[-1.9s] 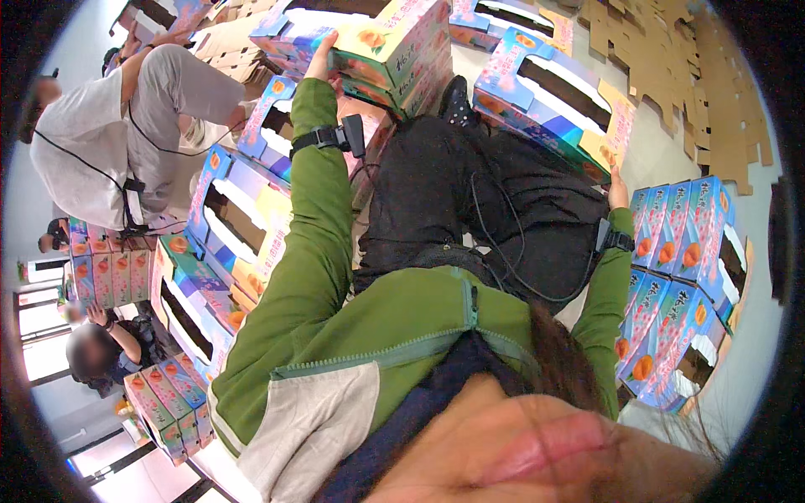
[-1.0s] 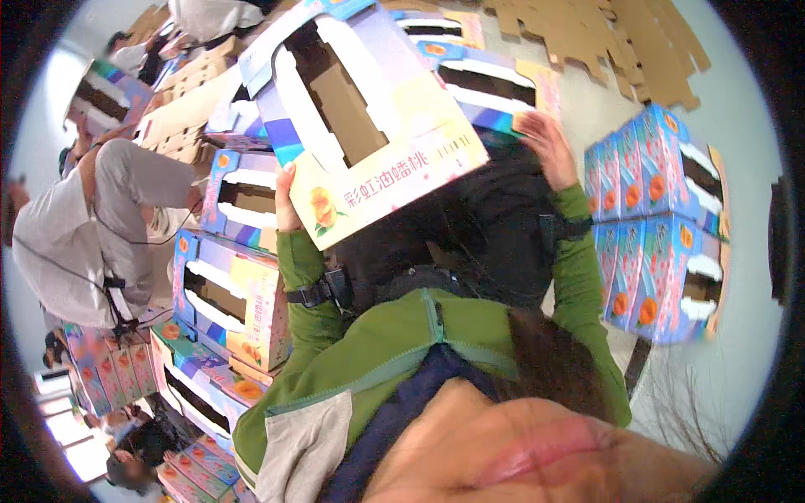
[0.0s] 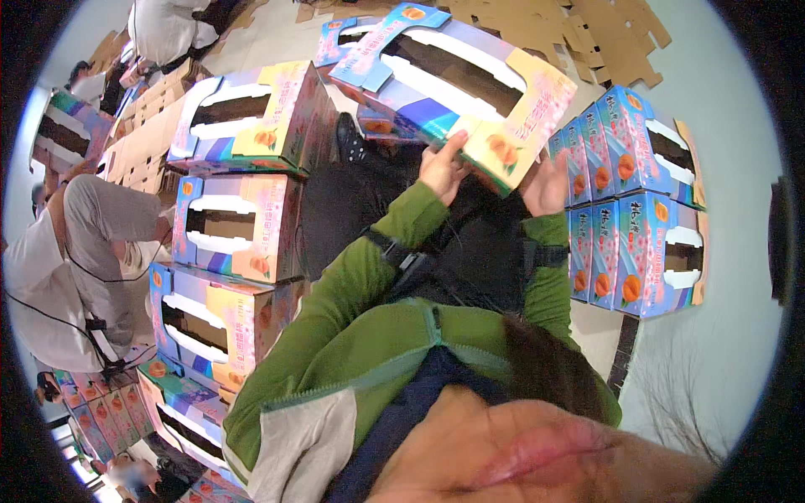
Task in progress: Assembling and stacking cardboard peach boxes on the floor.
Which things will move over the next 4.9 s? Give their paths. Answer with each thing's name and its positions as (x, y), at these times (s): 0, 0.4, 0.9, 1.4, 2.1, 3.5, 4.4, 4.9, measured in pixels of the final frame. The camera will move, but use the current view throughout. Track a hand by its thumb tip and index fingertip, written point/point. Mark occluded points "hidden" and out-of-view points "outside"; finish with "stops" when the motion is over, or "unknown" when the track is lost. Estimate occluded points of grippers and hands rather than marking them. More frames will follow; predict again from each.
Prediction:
colorful cardboard peach box: (453, 91) (441, 88) (442, 82) (447, 92) (445, 103) (443, 104) (445, 105) (446, 94)
left hand: (463, 134)/(466, 132) (452, 139)/(451, 133) (368, 109)/(359, 94) (371, 107)/(362, 100) (374, 116)/(365, 102) stops
right hand: (563, 148)/(529, 135) (544, 102)/(519, 97) (539, 93)/(525, 90) (550, 115)/(544, 107) (549, 112)/(537, 104) stops

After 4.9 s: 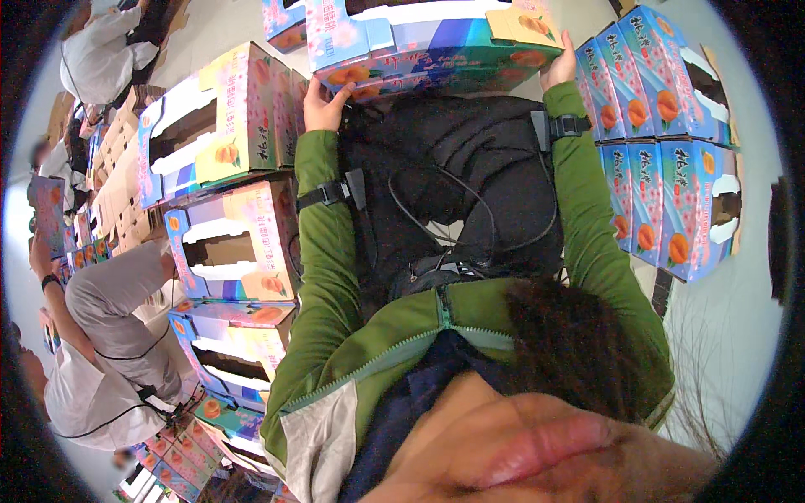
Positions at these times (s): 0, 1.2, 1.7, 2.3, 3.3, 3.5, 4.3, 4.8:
colorful cardboard peach box: (431, 31) (434, 21) (433, 23) (425, 23) (436, 58) stops
colorful cardboard peach box: (211, 126) (211, 126) (211, 126) (211, 126) (211, 126) (212, 127) (198, 111) (174, 115)
left hand: (354, 85)/(335, 68) (401, 80)/(392, 33) (395, 81)/(392, 36) (396, 95)/(381, 43) (219, 172)/(253, 165) (214, 163)/(237, 164) (203, 156)/(219, 148) (207, 151)/(227, 113)
right hand: (565, 31)/(544, 25) (503, 57)/(501, 16) (500, 60)/(504, 18) (491, 62)/(501, 18) (261, 144)/(287, 140) (251, 134)/(285, 136) (250, 145)/(274, 132) (250, 97)/(268, 53)

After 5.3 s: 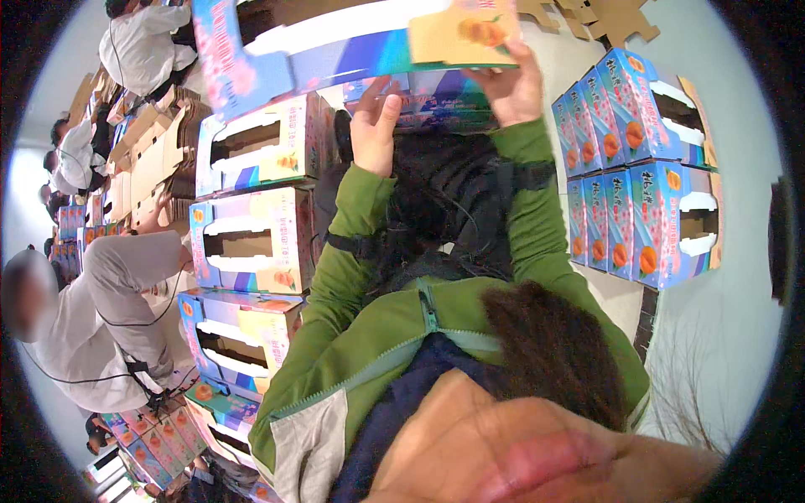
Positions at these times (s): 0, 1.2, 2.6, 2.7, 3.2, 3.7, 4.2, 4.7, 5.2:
colorful cardboard peach box: (352, 35) (436, 56) (438, 82) stops
colorful cardboard peach box: (258, 145) (258, 145) (258, 145) (258, 145) (256, 142) (223, 127) (208, 82) outside (447, 20)
left hand: (393, 97)/(385, 77) (359, 99)/(344, 90) (314, 161)/(302, 156) (307, 162)/(283, 157) (316, 143)/(283, 136) (269, 126)/(236, 129) (320, 68)/(246, 61) (520, 9)/outside (352, 67)/(300, 25)
right hand: (515, 43)/(495, 28) (555, 55)/(539, 54) (558, 111)/(542, 104) (553, 107)/(542, 104) (549, 108)/(544, 109) (545, 106)/(545, 108) (521, 111)/(539, 93) (470, 70)/(513, 13) (595, 39)/(570, 27)

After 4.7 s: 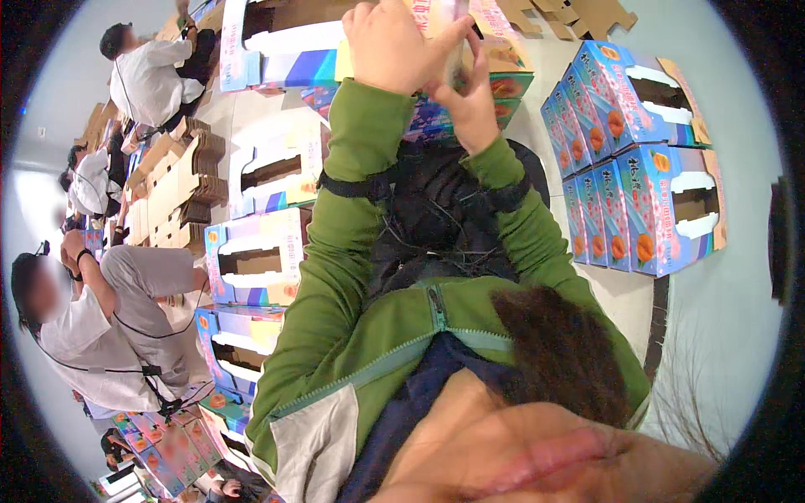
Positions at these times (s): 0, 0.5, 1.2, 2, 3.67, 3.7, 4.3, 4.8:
colorful cardboard peach box: (333, 35) (411, 41) (407, 50) (413, 55) (417, 40) stops
colorful cardboard peach box: (255, 259) (255, 259) (255, 259) (255, 259) (253, 264) (252, 263) (229, 264) (183, 230)
left hand: (462, 21)/(398, 1) (334, 95)/(286, 62) (320, 96)/(280, 74) (329, 102)/(321, 98) (316, 245)/(266, 245) (317, 247)/(265, 243) (274, 233)/(225, 236) (284, 204)/(194, 212)
right hand: (425, 85)/(465, 25) (554, 33)/(531, 27) (547, 27)/(525, 33) (549, 38)/(533, 74) (447, 173)/(447, 160) (448, 172)/(448, 160) (391, 207)/(384, 191) (319, 278)/(312, 176)

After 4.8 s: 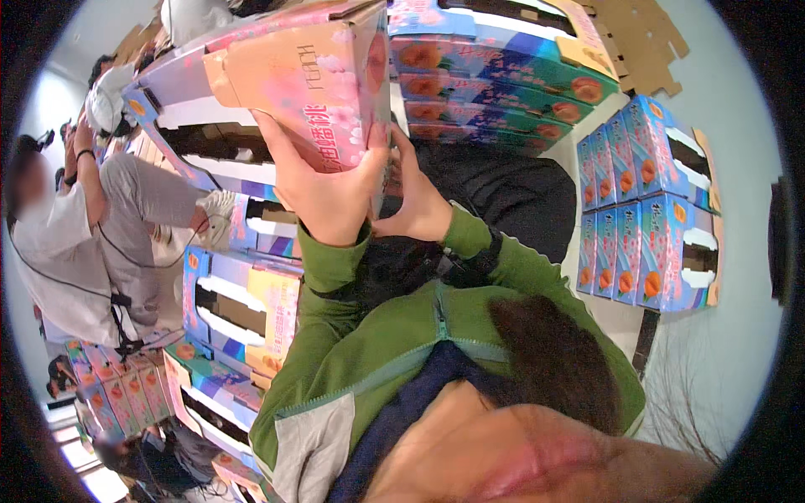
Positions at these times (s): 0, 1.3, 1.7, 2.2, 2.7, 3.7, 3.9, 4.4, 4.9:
colorful cardboard peach box: (258, 113) (708, 277) (694, 276) (695, 263) (692, 263) (701, 258) stops
left hand: (380, 132)/(267, 107) (685, 262)/(689, 227) (678, 227)/(668, 204) (676, 227)/(683, 202) (673, 211)/(681, 190) (619, 284)/(631, 286) (576, 257)/(574, 238) (478, 242)/(484, 237) (408, 206)/(412, 199)
right hand: (367, 230)/(390, 126) (656, 257)/(655, 253) (645, 330)/(658, 327) (673, 320)/(692, 330) (669, 292)/(693, 319) (644, 307)/(656, 279) (618, 338)/(622, 311) (545, 374)/(537, 370) (328, 326)/(365, 343)

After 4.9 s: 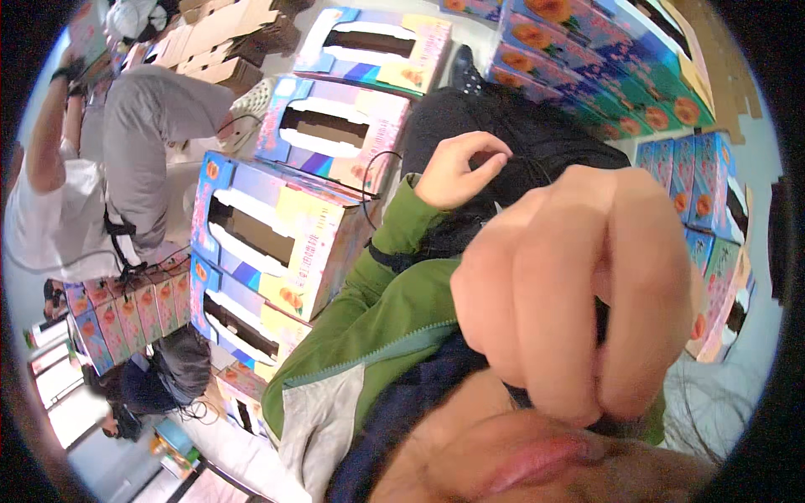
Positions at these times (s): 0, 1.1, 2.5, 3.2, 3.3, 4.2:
colorful cardboard peach box: (332, 130) (332, 126) outside hidden hidden (757, 219)
left hand: (504, 159)/(507, 152) (399, 139)/(371, 134) (495, 187)/(492, 153) (713, 189)/(750, 192) (713, 205)/(750, 199) (727, 159)/(718, 150)
right hand: (626, 393)/(616, 393) (681, 120)/(689, 129) (564, 175)/(588, 82) (753, 240)/(750, 213) (758, 237)/(753, 213) (739, 218)/(734, 215)

